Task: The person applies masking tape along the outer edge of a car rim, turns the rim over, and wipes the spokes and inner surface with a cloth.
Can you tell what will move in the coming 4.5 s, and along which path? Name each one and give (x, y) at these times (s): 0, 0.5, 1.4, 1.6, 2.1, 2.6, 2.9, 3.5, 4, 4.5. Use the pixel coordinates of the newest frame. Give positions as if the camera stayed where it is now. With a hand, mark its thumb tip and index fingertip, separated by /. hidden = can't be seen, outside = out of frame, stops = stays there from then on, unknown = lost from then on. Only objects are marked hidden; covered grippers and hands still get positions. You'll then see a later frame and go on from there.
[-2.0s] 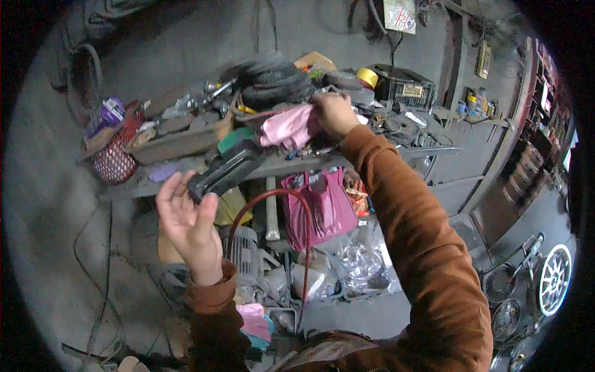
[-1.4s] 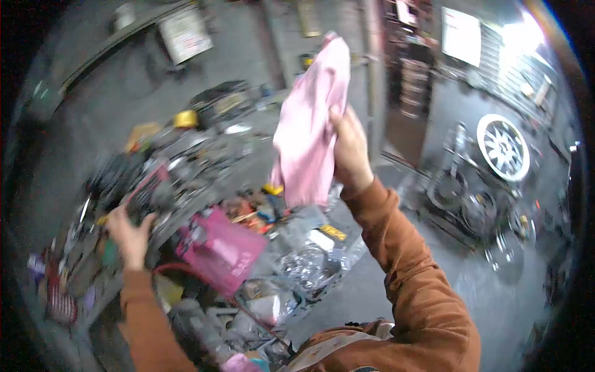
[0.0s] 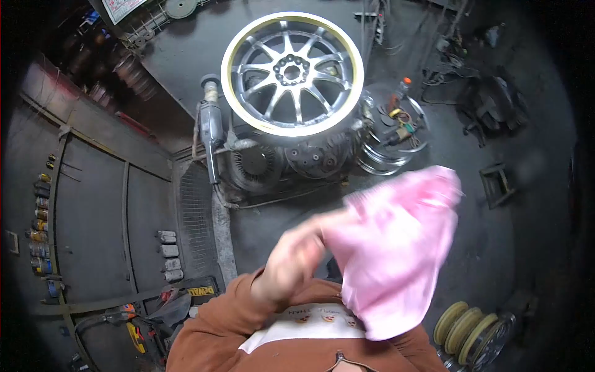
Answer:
pink cloth: (398, 246) (314, 149) (360, 113) (369, 117) (391, 89) (388, 80) (392, 77) (247, 105) (237, 137) (235, 146)
pink cloth: (390, 246) (272, 141) (231, 147) (240, 141) (235, 145) stops
left hand: (318, 256)/(354, 227) (280, 152)/(273, 144) (228, 133)/(225, 128) (238, 137)/(229, 128) (372, 81)/(376, 76) (252, 31)/(253, 38) (259, 27)/(261, 33) (228, 89)/(232, 90) (231, 139)/(220, 136) (239, 285)/(248, 283)
right hand: (389, 270)/(375, 260) (338, 121)/(314, 123) (368, 85)/(360, 92) (372, 88)/(365, 96) (390, 60)/(380, 68) (386, 59)/(379, 59) (390, 55)/(381, 57) (312, 55)/(304, 54) (286, 120)/(284, 118) (262, 226)/(258, 226)

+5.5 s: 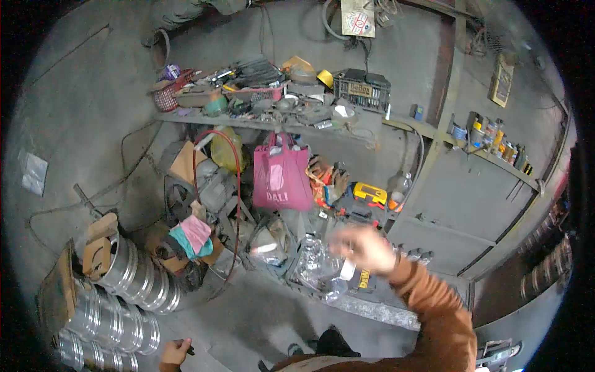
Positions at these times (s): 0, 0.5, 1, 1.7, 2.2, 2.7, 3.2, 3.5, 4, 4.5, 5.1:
wide yellow masking tape roll: (325, 79) (320, 68) (315, 58) (410, 313) outside hidden outside (516, 357) (512, 358) (514, 360) outside

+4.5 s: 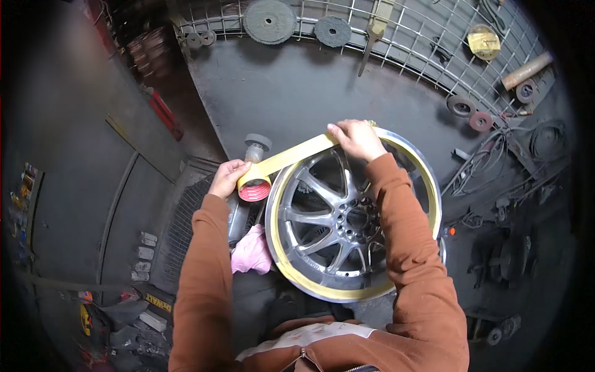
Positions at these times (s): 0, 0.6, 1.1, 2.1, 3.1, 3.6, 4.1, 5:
wide yellow masking tape roll: (254, 185) (247, 269) (273, 298) (287, 307) (324, 318) outside outside outside
left hand: (250, 164)/(252, 171) (232, 253)/(239, 255) (257, 281)/(266, 286) (271, 291)/(278, 296) (304, 308)/(312, 308) outside outside outside
right hand: (331, 127)/(337, 131) (325, 129)/(336, 128) (283, 300)/(279, 281) (298, 296)/(294, 290) (296, 266)/(291, 265) (289, 277)/(271, 274) (253, 359)/(242, 351) outside

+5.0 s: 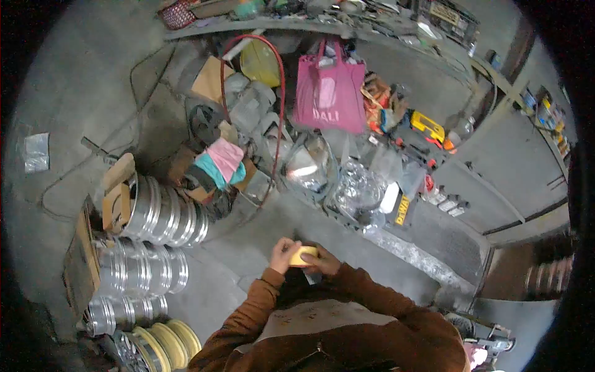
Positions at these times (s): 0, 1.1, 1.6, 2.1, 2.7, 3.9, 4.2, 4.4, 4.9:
wide yellow masking tape roll: (303, 256) (334, 249) (360, 244) (246, 320) outside outside stops
left hand: (299, 246)/(293, 249) outside outside (411, 335)/(417, 330) outside outside outside unknown
right hand: (305, 254)/(306, 248) (332, 242)/(338, 246) (357, 243)/(363, 249) (250, 320)/(242, 324) outside outside outside unknown

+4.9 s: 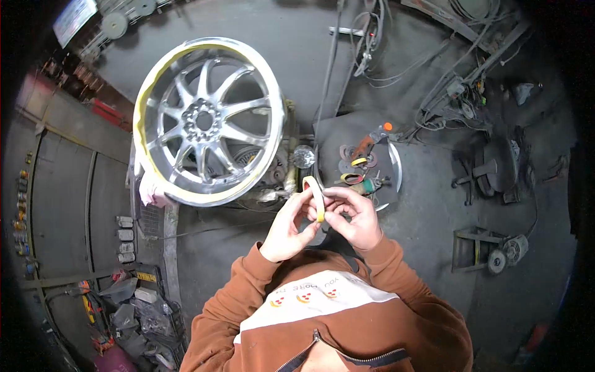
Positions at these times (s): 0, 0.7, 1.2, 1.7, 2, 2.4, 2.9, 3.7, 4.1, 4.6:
narrow yellow masking tape roll: (314, 198) (154, 275) (149, 273) (133, 260) (131, 268) (140, 264) (173, 237) (211, 75) (191, 31) (147, 26)
left hand: (322, 228)/(318, 189) (246, 270)/(244, 241) (226, 272)/(232, 235) (225, 267)/(226, 226) (227, 266)/(228, 239) (230, 262)/(232, 238) (225, 244)/(227, 215) (245, 140)/(252, 135) (227, 109)/(216, 89) (186, 75)/(187, 70)
right hand: (329, 213)/(325, 191) (241, 245)/(235, 230) (224, 235)/(223, 223) (227, 228)/(223, 218) (227, 255)/(217, 245) (230, 246)/(223, 239) (265, 202)/(267, 204) (268, 105)/(263, 105) (240, 109)/(241, 107) (206, 81)/(212, 75)

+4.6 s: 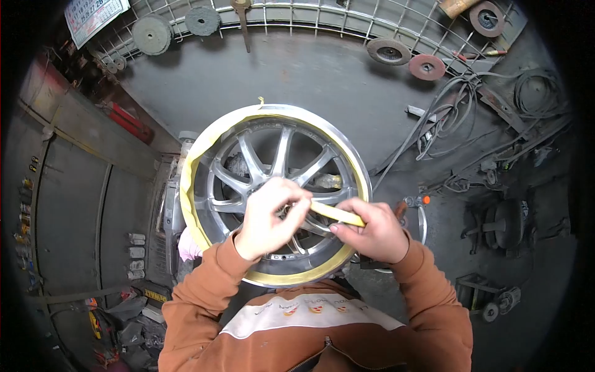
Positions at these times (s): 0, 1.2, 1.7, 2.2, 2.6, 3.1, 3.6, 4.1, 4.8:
narrow yellow masking tape roll: (337, 215) (288, 74) (284, 81) (283, 84) (285, 88) (288, 91) (292, 88) (290, 102) (290, 93)
left hand: (305, 204)/(307, 196) (264, 109)/(267, 106) (263, 92)/(261, 97) (266, 88)/(262, 96) (233, 93)/(230, 97) (209, 154)/(186, 145) (221, 211)/(193, 203) (268, 117)/(260, 109) (258, 100)/(256, 96)
right hand: (338, 227)/(341, 216) (283, 76)/(287, 76) (278, 82)/(283, 82) (277, 87)/(280, 83) (287, 90)/(287, 83) (292, 91)/(289, 85) (291, 91)/(290, 85) (287, 107)/(285, 97) (283, 92)/(287, 90)

